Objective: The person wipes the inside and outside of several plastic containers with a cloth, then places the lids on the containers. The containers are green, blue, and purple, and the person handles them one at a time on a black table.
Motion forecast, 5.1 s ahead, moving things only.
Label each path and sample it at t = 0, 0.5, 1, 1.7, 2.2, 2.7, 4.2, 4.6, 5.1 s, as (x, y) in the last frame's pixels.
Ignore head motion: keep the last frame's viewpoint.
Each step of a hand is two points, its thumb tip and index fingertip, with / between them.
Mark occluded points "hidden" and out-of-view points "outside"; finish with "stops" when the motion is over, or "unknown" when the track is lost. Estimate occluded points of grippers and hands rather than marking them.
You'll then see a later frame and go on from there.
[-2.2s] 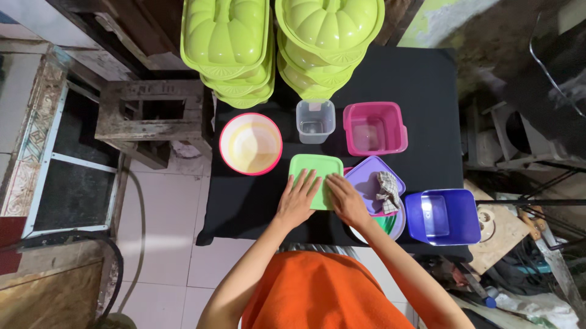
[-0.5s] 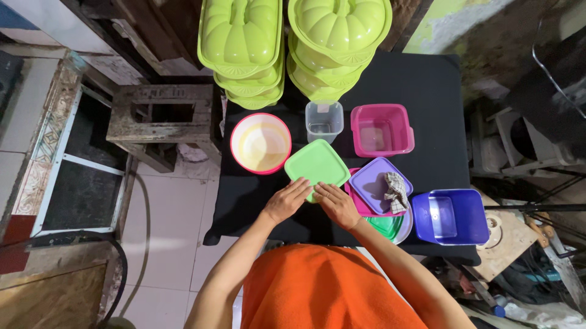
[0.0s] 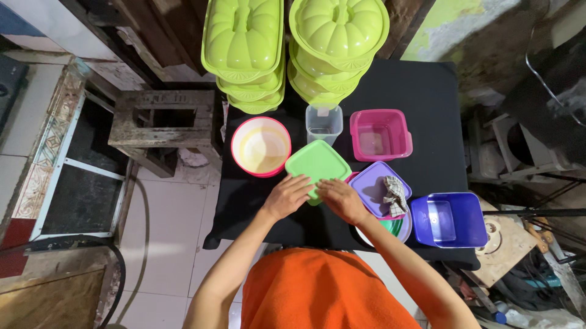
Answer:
green square lidded container: (318, 170) (321, 173) (318, 175) (319, 173) (316, 181) (321, 171) (338, 151) (362, 152) (431, 101)
left hand: (308, 198)/(313, 186) (313, 209)/(316, 166) (312, 204)/(313, 169) (314, 203)/(312, 168) (299, 178)/(286, 165) (302, 181)/(288, 161) (315, 156)/(308, 139) (340, 153)/(336, 140) (399, 104)/(398, 96)
right hand: (323, 199)/(318, 191) (331, 180)/(329, 170) (317, 202)/(323, 168) (320, 202)/(324, 167) (345, 174)/(343, 175) (349, 175)/(348, 170) (360, 167)/(356, 154) (387, 161)/(389, 148) (456, 120)/(460, 105)

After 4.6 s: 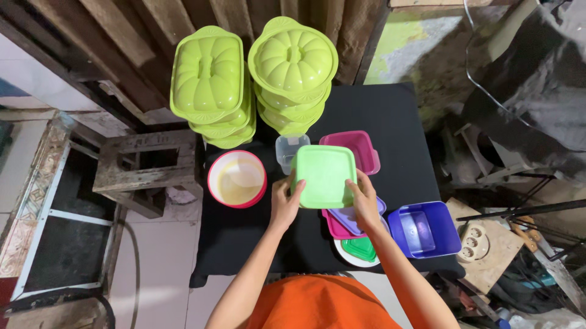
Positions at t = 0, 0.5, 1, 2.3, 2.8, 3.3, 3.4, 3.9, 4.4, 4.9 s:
green square lidded container: (324, 177) (378, 125) (370, 98) (354, 104) (362, 101) stops
left hand: (303, 181)/(300, 169) (351, 130)/(351, 123) (350, 102)/(348, 98) (336, 108)/(333, 107) (341, 113)/(333, 104) (356, 136)/(353, 125) (354, 142)/(352, 132) (372, 169)/(372, 159) (415, 199)/(416, 185) (420, 200)/(419, 194)
right hand: (350, 182)/(351, 170) (405, 138)/(407, 124) (394, 103)/(394, 94) (375, 106)/(377, 100) (384, 113)/(386, 104) (393, 133)/(394, 124) (395, 140)/(395, 131) (410, 165)/(410, 157) (454, 203)/(460, 194) (459, 225)/(460, 216)

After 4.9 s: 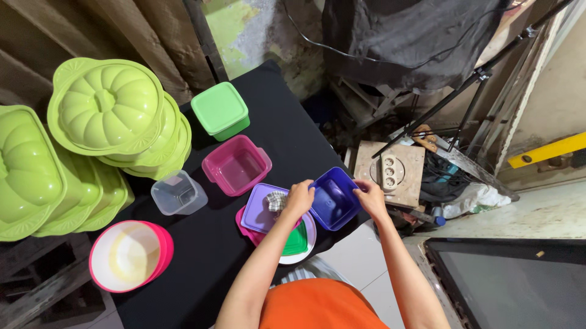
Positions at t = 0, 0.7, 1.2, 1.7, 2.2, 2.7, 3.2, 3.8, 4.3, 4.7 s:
translucent blue-purple container: (334, 198) (316, 168) (261, 188) (209, 236) (200, 249) (206, 245) (199, 245) (197, 245) (187, 244) (183, 240)
checkered cloth: (277, 202) (277, 202) (277, 202) (277, 202) (267, 214) (274, 209) (202, 218) (183, 234) (183, 225) (186, 228)
left hand: (313, 187)/(311, 180) (289, 171)/(287, 165) (231, 196)/(232, 182) (181, 250)/(179, 233) (173, 267)/(167, 254) (181, 261)/(175, 244) (177, 262)/(163, 241) (178, 263)/(159, 239) (166, 264)/(150, 241) (164, 261)/(145, 239)
right hand: (355, 190)/(354, 181) (345, 164)/(352, 150) (289, 173)/(281, 161) (231, 214)/(227, 200) (259, 219)/(257, 213) (272, 222)/(273, 208) (213, 232)/(201, 220) (189, 244)/(173, 235) (188, 233)/(178, 227) (195, 233)/(183, 228)

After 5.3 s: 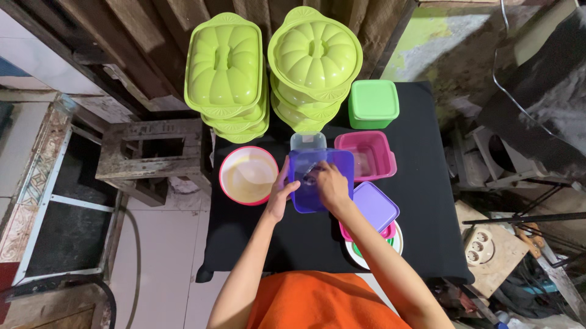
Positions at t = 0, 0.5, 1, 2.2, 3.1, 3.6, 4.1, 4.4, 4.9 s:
translucent blue-purple container: (321, 180) (322, 179) (326, 179) (318, 155) (325, 155) (322, 155) (319, 153) (307, 154) (317, 161)
checkered cloth: (311, 176) (302, 185) (306, 185) (311, 172) (318, 166) (318, 177) (311, 187) (357, 177) (347, 188)
left hand: (298, 183)/(287, 157) (299, 173)/(296, 148) (303, 172)/(299, 148) (298, 166)/(282, 133) (312, 172)/(295, 135) (313, 172)/(292, 134) (311, 166)/(291, 130) (289, 147)/(277, 125) (301, 146)/(289, 126)
right hand: (319, 181)/(308, 174) (310, 190)/(304, 184) (313, 192)/(309, 187) (323, 178)/(314, 165) (318, 173)/(311, 167) (319, 184)/(311, 177) (315, 192)/(311, 185) (360, 171)/(354, 168) (347, 169)/(348, 177)

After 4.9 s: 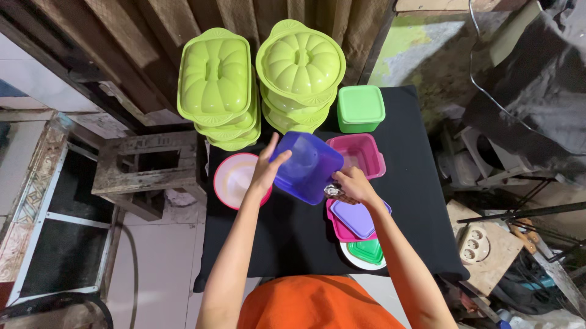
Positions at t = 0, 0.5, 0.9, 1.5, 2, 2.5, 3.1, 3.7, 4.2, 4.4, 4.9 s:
translucent blue-purple container: (306, 167) (305, 154) (298, 155) (312, 160) (308, 157) (309, 158) (313, 161) (310, 160) (294, 159) (290, 157) (300, 166)
checkered cloth: (336, 192) (326, 190) (331, 196) (307, 168) (302, 182) (304, 178) (304, 172) (302, 175) (317, 191) (347, 183) (337, 177)
left hand: (288, 153)/(277, 135) (288, 171)/(268, 151) (284, 161)/(261, 143) (298, 175)/(274, 146) (298, 172)/(270, 144) (298, 173)/(270, 145) (300, 177)/(274, 147) (296, 173)/(272, 146) (282, 160)/(257, 143) (265, 156)/(256, 146) (287, 157)/(266, 143)
right hand: (335, 173)/(338, 182) (331, 171)/(326, 184) (325, 177)/(320, 181) (308, 175)/(306, 166) (311, 192)/(300, 187) (305, 188)/(296, 183) (301, 188)/(294, 182) (306, 187)/(295, 180) (325, 194)/(317, 187) (349, 180)/(341, 167) (331, 168)/(330, 163)

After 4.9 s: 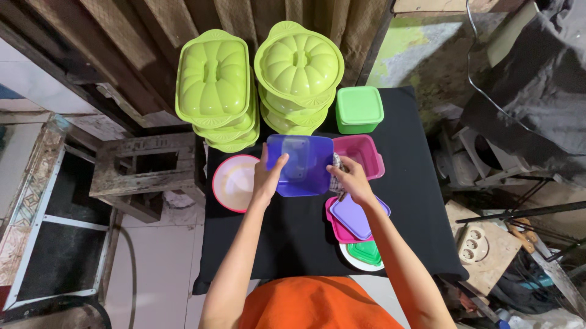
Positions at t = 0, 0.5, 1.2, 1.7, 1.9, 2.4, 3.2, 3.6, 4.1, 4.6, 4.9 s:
translucent blue-purple container: (300, 165) (312, 146) (310, 158) (319, 163) (309, 155) (312, 160) (314, 162) (301, 156) (307, 171) stops
checkered cloth: (337, 176) (332, 182) (308, 175) (301, 180) (298, 182) (306, 170) (311, 170) (310, 184) (345, 171) stops
left hand: (287, 156)/(266, 143) (311, 167)/(273, 141) (297, 169)/(274, 144) (301, 180)/(284, 145) (294, 171)/(271, 144) (300, 174)/(275, 145) (302, 176)/(276, 147) (287, 165)/(264, 145) (275, 161)/(285, 163) (279, 162)/(285, 169) (278, 150)/(280, 156)
right hand: (331, 167)/(330, 162) (333, 170)/(329, 169) (315, 179)/(310, 166) (300, 179)/(298, 177) (300, 192)/(294, 190) (306, 178)/(297, 173) (311, 176)/(302, 169) (316, 191)/(308, 184) (351, 164)/(346, 154) (343, 161)/(337, 149) (345, 155)/(333, 150)

